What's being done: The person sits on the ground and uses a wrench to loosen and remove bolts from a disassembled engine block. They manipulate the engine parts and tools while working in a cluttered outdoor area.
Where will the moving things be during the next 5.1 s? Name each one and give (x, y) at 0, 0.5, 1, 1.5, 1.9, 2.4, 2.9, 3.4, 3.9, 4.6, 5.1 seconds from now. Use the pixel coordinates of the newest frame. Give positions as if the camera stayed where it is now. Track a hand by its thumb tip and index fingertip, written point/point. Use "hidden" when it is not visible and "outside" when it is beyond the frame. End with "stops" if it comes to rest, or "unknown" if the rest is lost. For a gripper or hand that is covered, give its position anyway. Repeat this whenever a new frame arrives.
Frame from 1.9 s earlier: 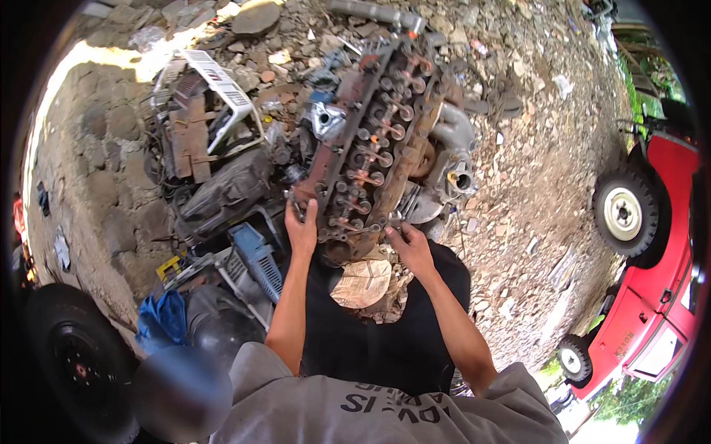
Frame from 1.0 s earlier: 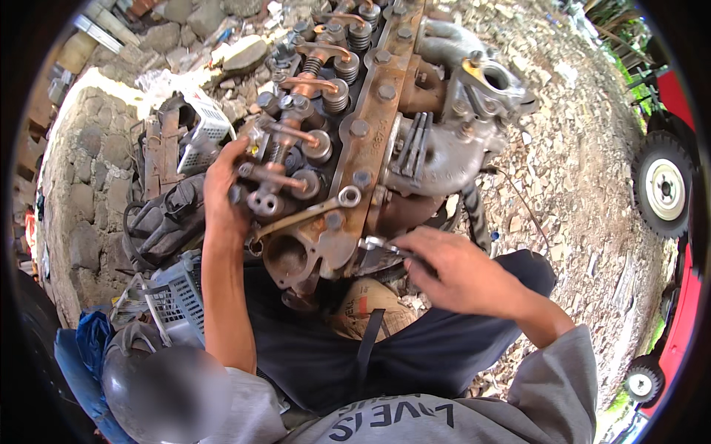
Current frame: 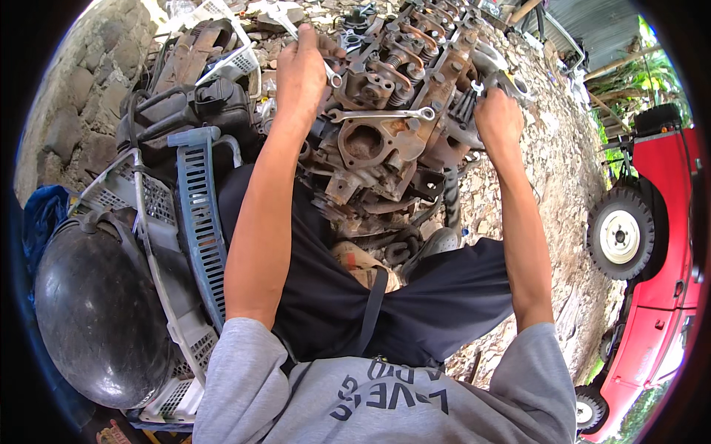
silver combination wrench: (306, 46) (373, 62) (457, 133) (426, 202) (409, 215) (408, 208) (394, 213) (392, 210) (395, 205) (421, 192) (431, 195)
small silver combination wrench: (481, 93) (479, 109) stops
left hand: (307, 26)/(335, 45) (383, 36)/(417, 68) (459, 159)/(420, 169) (414, 208)/(400, 193) (311, 135)/(318, 154) (324, 159)/(338, 164) (356, 195)/(352, 186) (374, 195)/(363, 185) (380, 194)/(367, 189) (388, 192)/(373, 187) (397, 199)/(385, 200)
right hand: (485, 105)/(488, 106) (456, 123)/(443, 116) (469, 149)/(471, 116) (430, 217)/(420, 205) (409, 225)/(416, 223) (404, 212)/(415, 219) (391, 219)/(402, 214) (384, 219)/(393, 208) (392, 212)/(402, 215) (444, 196)/(433, 186) (440, 190)/(425, 185)

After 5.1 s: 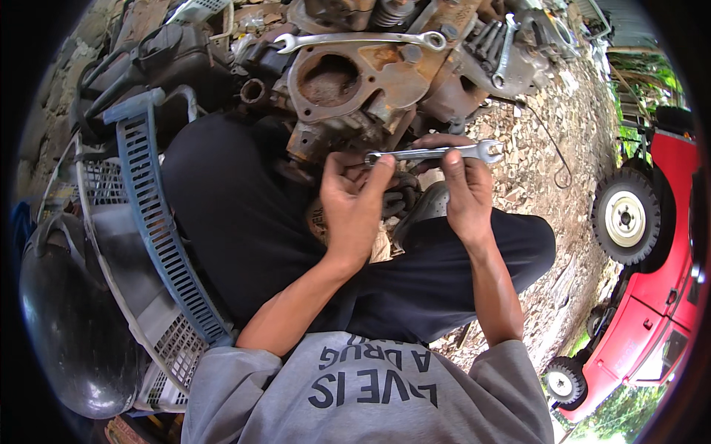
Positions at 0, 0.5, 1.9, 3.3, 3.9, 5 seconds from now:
silver combination wrench: (433, 153) (389, 155) (412, 158) (427, 154) (430, 160) (417, 145)
left hand: (386, 156)/(371, 155) (366, 152)/(362, 138) (394, 142)/(377, 137) (399, 125)/(420, 140) (420, 152)/(417, 165) (386, 137)/(384, 137)
right hand: (447, 150)/(426, 139) (387, 167)/(394, 162) (430, 162)/(423, 168) (453, 171)/(447, 153) (443, 174)/(450, 169) (417, 146)/(425, 129)

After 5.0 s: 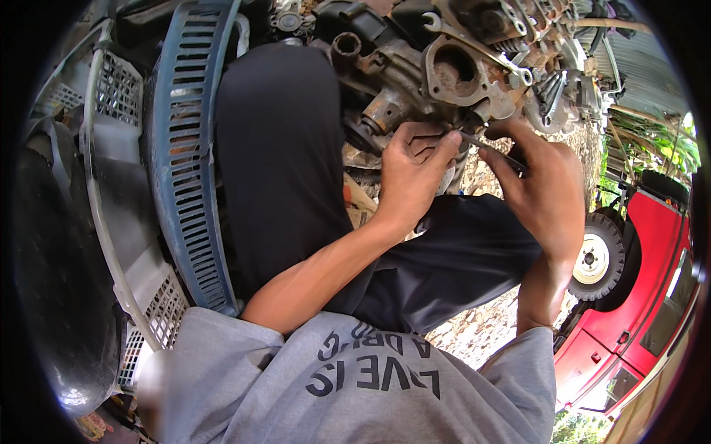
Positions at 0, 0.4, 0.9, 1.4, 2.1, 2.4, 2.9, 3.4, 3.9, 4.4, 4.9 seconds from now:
silver combination wrench: (489, 150) (531, 154) (527, 128) (539, 113) (481, 51) (477, 50) (503, 58) stops
long silver combination wrench: (480, 48) (480, 48) (452, 44) (418, 23) (409, 33) (419, 58) (423, 63) (453, 119) (482, 175) (456, 162) (462, 146)
left hand: (455, 134)/(443, 132) (432, 127)/(419, 138) (425, 11)/(395, 14) outside/(340, 3) outside outside outside/(367, 4) (412, 16)/(459, 59) (354, 75)/(396, 109) (429, 131)/(423, 118) (454, 144)/(439, 129)
right hand: (490, 151)/(498, 140) (533, 167)/(533, 163) (547, 158)/(532, 142) (555, 144)/(542, 128) (510, 70)/(514, 58) (509, 74)/(514, 61) (521, 100)/(508, 84) (461, 147)/(454, 137) (480, 176)/(478, 173) (454, 172)/(457, 165) (457, 157)/(460, 149)

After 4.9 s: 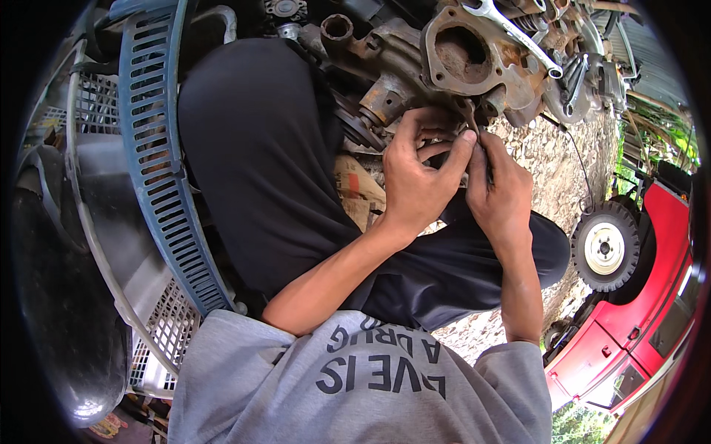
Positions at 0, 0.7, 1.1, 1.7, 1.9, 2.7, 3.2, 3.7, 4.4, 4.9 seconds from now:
long silver combination wrench: (477, 135) (486, 152) (471, 139) (454, 119) (448, 117) (435, 119) (441, 99) (445, 83) (470, 110) (488, 132)
left hand: (468, 136)/(451, 119) (459, 125)/(450, 118) (431, 96)/(420, 60) (409, 69)/(413, 59) (402, 69)/(407, 58) (406, 72)/(406, 59) (440, 92)/(422, 76) (428, 97)/(412, 77) (453, 102)/(429, 89) (455, 105)/(426, 85)
right hand: (471, 149)/(474, 140) (483, 166)/(487, 159) (472, 158)/(472, 139) (451, 131)/(458, 119) (444, 131)/(453, 120) (438, 131)/(446, 117) (416, 115)/(423, 110) (411, 120)/(425, 105) (469, 144)/(473, 136) (481, 148)/(486, 144)

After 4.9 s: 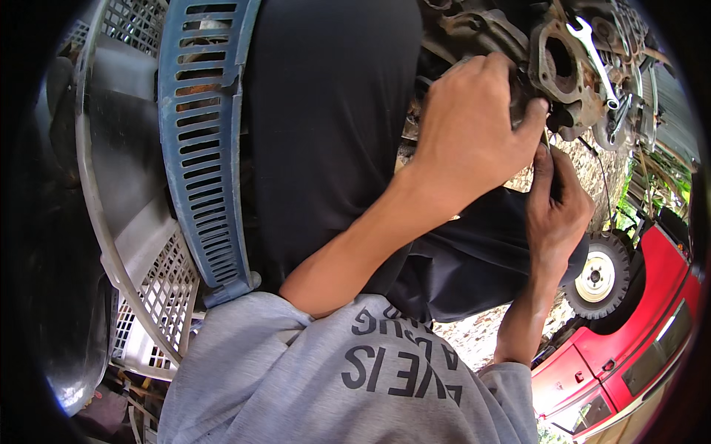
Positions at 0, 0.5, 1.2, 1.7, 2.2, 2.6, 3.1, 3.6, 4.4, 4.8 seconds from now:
long silver combination wrench: (547, 139) (510, 82) (506, 68) hidden hidden hidden hidden hidden (644, 178) (627, 135)
left hand: (532, 106)/(507, 79) (452, 33)/(456, 19) (467, 35)/(463, 27) (457, 45)/(452, 40) (455, 67)/(446, 35) (457, 54)/(440, 27) (438, 52)/(426, 29) (445, 34)/(430, 12) (606, 110)/(623, 102) (599, 102)/(602, 93)
right hand: (538, 152)/(541, 149) (522, 129)/(527, 114) (516, 112)/(531, 117) (519, 44)/(527, 40) (468, 31)/(481, 22) (499, 72)/(518, 53) outside (490, 135)/(506, 114) (641, 200)/(626, 189) (618, 154)/(612, 142)

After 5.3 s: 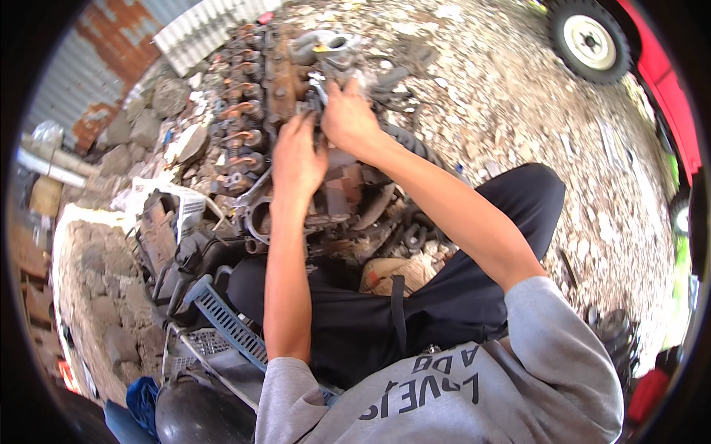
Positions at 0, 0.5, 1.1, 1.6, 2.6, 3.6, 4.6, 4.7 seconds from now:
slim steel combination wrench: hidden hidden (569, 265) (569, 265) (539, 300) (494, 159) (295, 249) (303, 244)
left hand: (320, 136)/(312, 112) (316, 125)/(300, 110) (494, 107)/(492, 90) (556, 171)/(552, 156) (546, 216)/(542, 203) (454, 153)/(450, 138) (234, 255)/(235, 250) (259, 250)/(262, 245)
right hand: (333, 113)/(335, 88) (337, 108)/(341, 91) (504, 117)/(501, 112) (542, 184)/(538, 182) (521, 303)/(527, 302) (480, 207)/(461, 178) (361, 221)/(359, 214) (364, 221)/(364, 213)

